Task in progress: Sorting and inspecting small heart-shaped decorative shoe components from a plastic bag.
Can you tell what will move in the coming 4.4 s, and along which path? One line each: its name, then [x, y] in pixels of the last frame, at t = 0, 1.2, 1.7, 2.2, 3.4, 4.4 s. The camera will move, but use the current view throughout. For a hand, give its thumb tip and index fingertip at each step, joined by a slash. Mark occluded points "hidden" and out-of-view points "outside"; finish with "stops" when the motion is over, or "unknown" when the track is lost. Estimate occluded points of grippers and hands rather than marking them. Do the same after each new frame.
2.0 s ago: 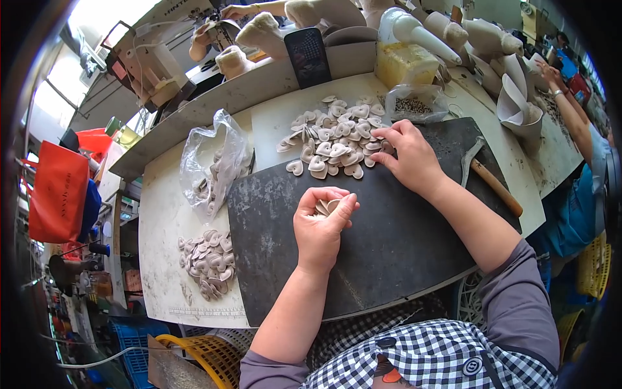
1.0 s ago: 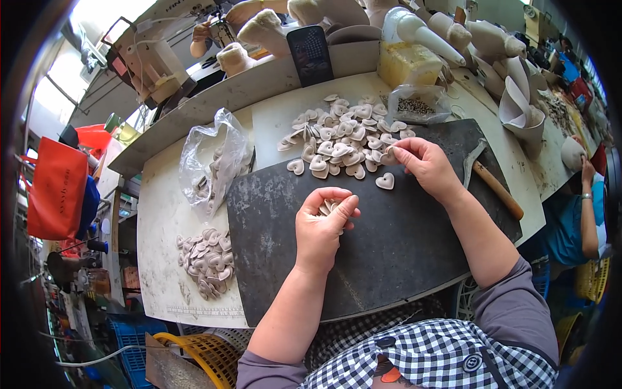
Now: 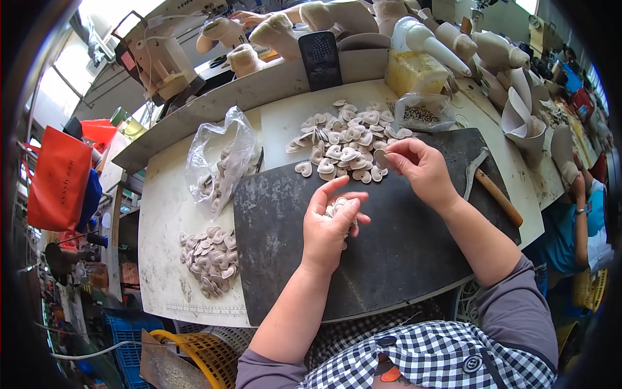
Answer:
handful of beige heart pieces: [337, 208] [344, 209] [317, 199] [230, 146] hidden hidden
handful of beige heart pieces: hidden hidden hidden hidden [354, 181] [327, 188]
left hand: [356, 201]/[346, 182] [368, 206]/[355, 184] [325, 188]/[321, 178] [245, 145]/[230, 139] [364, 194]/[350, 168] [341, 182]/[330, 179]
right hand: [388, 159]/[388, 153] [386, 169]/[381, 162] [372, 192]/[363, 176] [370, 180]/[369, 160] [373, 188]/[368, 177] [359, 204]/[362, 197]

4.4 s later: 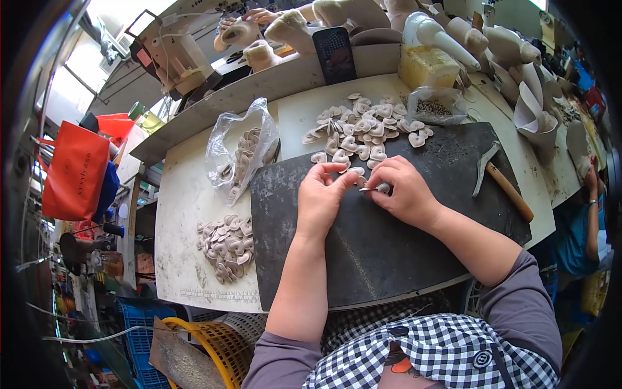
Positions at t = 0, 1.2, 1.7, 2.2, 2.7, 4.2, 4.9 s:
handful of beige heart pieces: [340, 178] [317, 179] [359, 189] [343, 184] [346, 186] [357, 191] [361, 190]
left hand: [354, 172]/[343, 169] [334, 165]/[326, 168] [385, 194]/[366, 172] [366, 174]/[358, 180] [364, 173]/[355, 164] [386, 189]/[376, 174] [380, 183]/[374, 171]
right hand: [372, 194]/[374, 187] [380, 171]/[382, 153] [386, 182]/[383, 177] [384, 169]/[380, 144] [396, 154]/[395, 148] [399, 182]/[401, 175] [416, 154]/[418, 142]

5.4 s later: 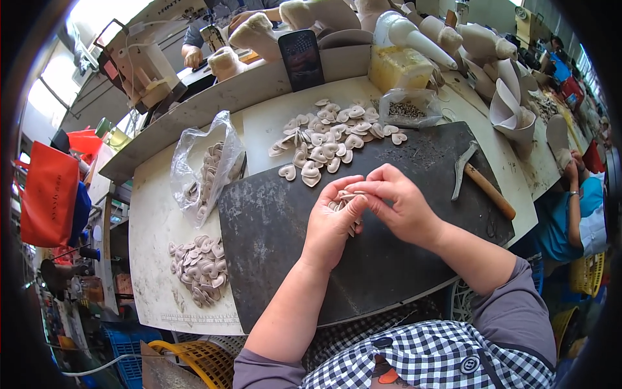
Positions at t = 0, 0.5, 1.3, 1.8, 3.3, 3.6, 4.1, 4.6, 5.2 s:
handful of beige heart pieces: [342, 203] [332, 209] [333, 204] [329, 200] [327, 207] [340, 206] [332, 207] [327, 205] [312, 206]
left hand: [361, 193]/[355, 181] [343, 191]/[334, 187] [350, 194]/[337, 187] [339, 186]/[334, 173] [334, 187]/[324, 188] [356, 198]/[348, 183] [342, 187]/[330, 182] [342, 187]/[329, 169] [303, 174]/[306, 182]
right hand: [366, 199]/[356, 186] [382, 138]/[381, 125] [397, 150]/[392, 142] [352, 171]/[344, 166] [377, 174]/[371, 157] [375, 177]/[369, 159] [351, 190]/[334, 173] [364, 164]/[362, 154] [338, 159]/[334, 141]

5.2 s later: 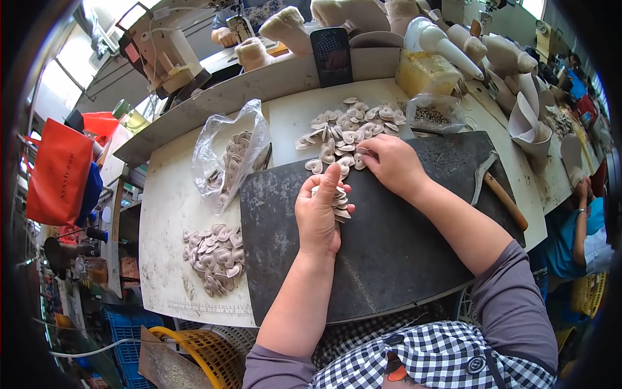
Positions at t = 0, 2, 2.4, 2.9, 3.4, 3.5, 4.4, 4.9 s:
clear plastic bag of heart pieces: [230, 154] [230, 154] [222, 138] [233, 144] stops
handful of beige heart pieces: [336, 201] [244, 190] [234, 139] hidden hidden hidden hidden hidden
handful of beige heart pieces: hidden hidden hidden hidden hidden [358, 183] [330, 201] [308, 201]
left hand: [331, 168]/[332, 177] [238, 169]/[234, 162] [241, 136]/[215, 129] [257, 161]/[248, 149] [361, 192]/[349, 167] [365, 194]/[355, 176] [310, 169]/[334, 172] [293, 166]/[297, 175]
right hand: [363, 157]/[360, 139] [282, 152]/[276, 139] [270, 115]/[260, 111] [335, 164]/[337, 154] [362, 182]/[358, 176] [367, 184]/[361, 177] [343, 182]/[341, 173] [334, 159]/[331, 144]

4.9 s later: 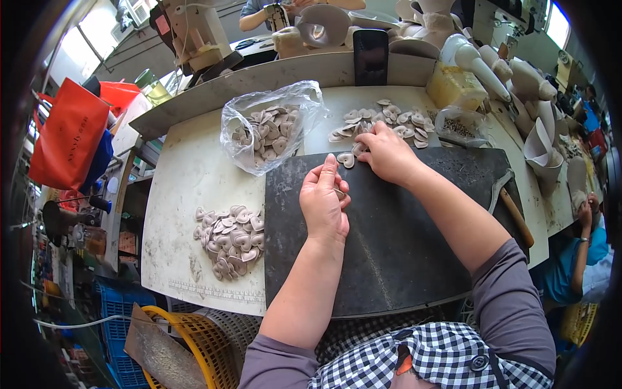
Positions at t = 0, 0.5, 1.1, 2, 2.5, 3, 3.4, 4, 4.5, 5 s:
handful of beige heart pieces: [339, 193] [341, 183] [351, 192] [376, 191] [360, 191] [372, 187] [358, 190] [364, 183] [365, 187] [378, 189]
left hand: [329, 156]/[331, 165] [367, 164]/[357, 169] [355, 162]/[352, 160] [411, 199]/[391, 172] [354, 168]/[359, 168] [399, 184]/[390, 167] [370, 168]/[364, 167] [390, 180]/[374, 171] [384, 180]/[373, 176] [404, 190]/[387, 182]
right hand: [364, 156]/[363, 141] [368, 184]/[369, 166] [387, 153]/[382, 145] [408, 162]/[400, 170] [391, 148]/[392, 133] [413, 169]/[399, 172] [401, 163]/[391, 161] [388, 177]/[390, 170] [406, 140]/[413, 128] [398, 190]/[392, 180]

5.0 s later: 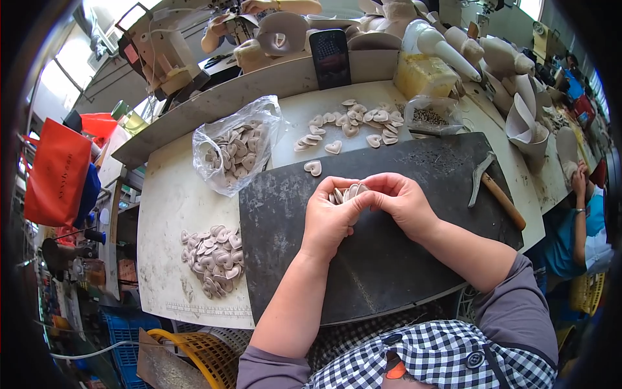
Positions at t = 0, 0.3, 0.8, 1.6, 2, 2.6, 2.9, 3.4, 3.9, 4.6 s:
handful of beige heart pieces: [346, 194] [332, 194] [336, 195] [328, 194] [343, 198] [237, 132] hidden hidden hidden hidden
beige heart piece: [313, 168] [313, 168] [313, 168] [313, 168] [313, 168] [313, 168] [313, 168] hidden hidden [292, 181]
left hand: [371, 193]/[355, 186] [351, 183]/[338, 179] [362, 190]/[352, 178] [344, 186]/[332, 183] [361, 197]/[344, 166] [246, 133]/[236, 126] [266, 145]/[239, 126] [324, 170]/[316, 166] [284, 160]/[297, 172] [286, 165]/[280, 170]
right hand: [368, 193]/[361, 183] [388, 138]/[392, 127] [393, 164]/[382, 163] [378, 139]/[376, 131] [373, 162]/[369, 151] [373, 180]/[367, 159] [367, 176]/[361, 166] [333, 152]/[333, 144] [318, 136]/[316, 125] [317, 140]/[313, 127]

